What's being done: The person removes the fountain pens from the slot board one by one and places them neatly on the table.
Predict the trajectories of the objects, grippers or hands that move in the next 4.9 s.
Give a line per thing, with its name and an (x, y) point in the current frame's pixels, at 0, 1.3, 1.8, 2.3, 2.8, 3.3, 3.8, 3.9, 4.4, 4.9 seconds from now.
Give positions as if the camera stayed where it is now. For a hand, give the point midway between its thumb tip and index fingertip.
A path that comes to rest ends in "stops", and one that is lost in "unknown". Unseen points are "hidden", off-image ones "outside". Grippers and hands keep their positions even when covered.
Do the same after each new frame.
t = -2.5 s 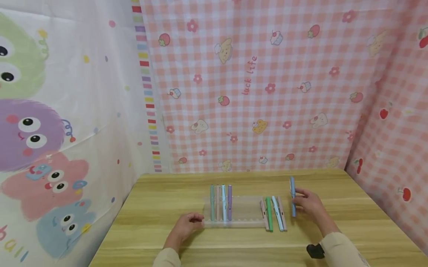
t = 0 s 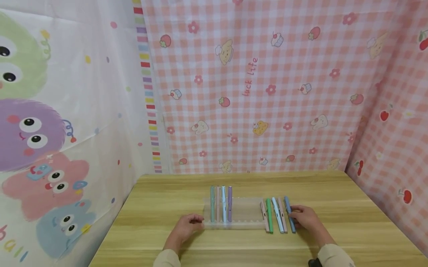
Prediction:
right hand: (286, 208) (285, 201) (286, 197) (270, 184) (248, 187) (236, 197) (231, 202) stops

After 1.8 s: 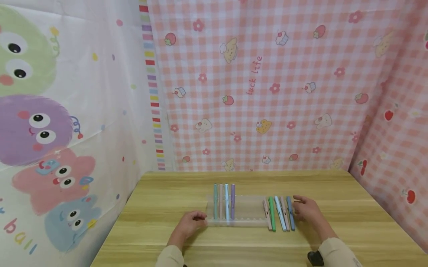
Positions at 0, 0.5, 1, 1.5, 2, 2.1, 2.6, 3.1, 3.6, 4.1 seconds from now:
purple fountain pen: (233, 201) (233, 201) (233, 201) (233, 201) (233, 201) (233, 201) (233, 201) (234, 200) (244, 188) (277, 179)
right hand: (289, 196) (273, 182) (251, 185) (239, 195) (234, 200) (233, 200) (231, 202) (232, 199) (242, 185) (274, 174)

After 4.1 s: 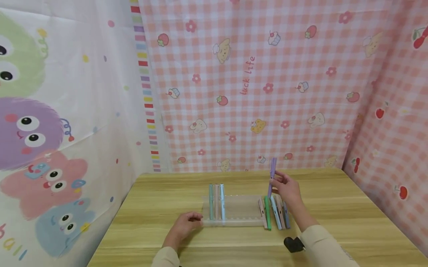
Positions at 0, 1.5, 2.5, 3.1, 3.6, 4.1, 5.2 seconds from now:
purple fountain pen: (272, 178) (295, 206) (295, 211) stops
right hand: (268, 173) (291, 201) (290, 206) (292, 203) (283, 191) (263, 181) (224, 200)

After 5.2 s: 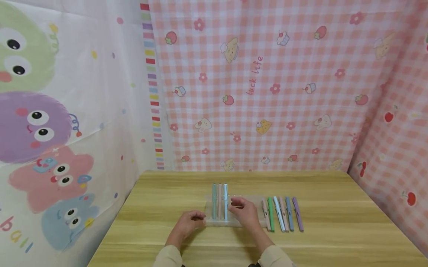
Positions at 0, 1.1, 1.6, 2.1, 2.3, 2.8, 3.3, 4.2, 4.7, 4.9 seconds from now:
light blue fountain pen: (225, 202) (228, 197) (247, 180) (290, 180) (296, 186) (304, 200) (308, 211) stops
right hand: (228, 200) (227, 194) (244, 178) (285, 178) (291, 182) (300, 195) (303, 205) (304, 207) (306, 202) (302, 196)

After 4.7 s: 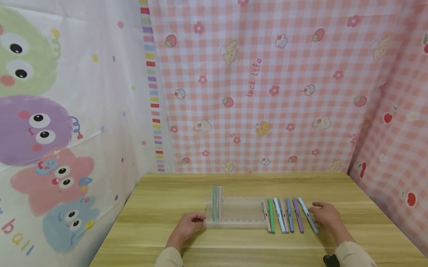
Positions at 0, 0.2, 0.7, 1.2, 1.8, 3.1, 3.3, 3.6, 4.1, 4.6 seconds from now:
pale pink fountain pen: (220, 202) (220, 202) (220, 202) (220, 202) (220, 202) (234, 185) (245, 179) (266, 178) (300, 186) (315, 207)
right hand: (306, 203) (302, 197) (267, 187) (235, 196) (221, 202) (232, 184) (242, 179) (264, 174) (295, 181) (310, 200)

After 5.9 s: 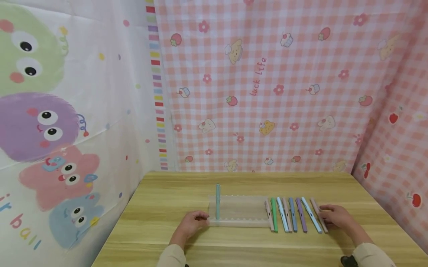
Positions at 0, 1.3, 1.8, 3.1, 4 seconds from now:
right hand: (314, 207) (251, 187) (226, 199) (218, 190) unknown

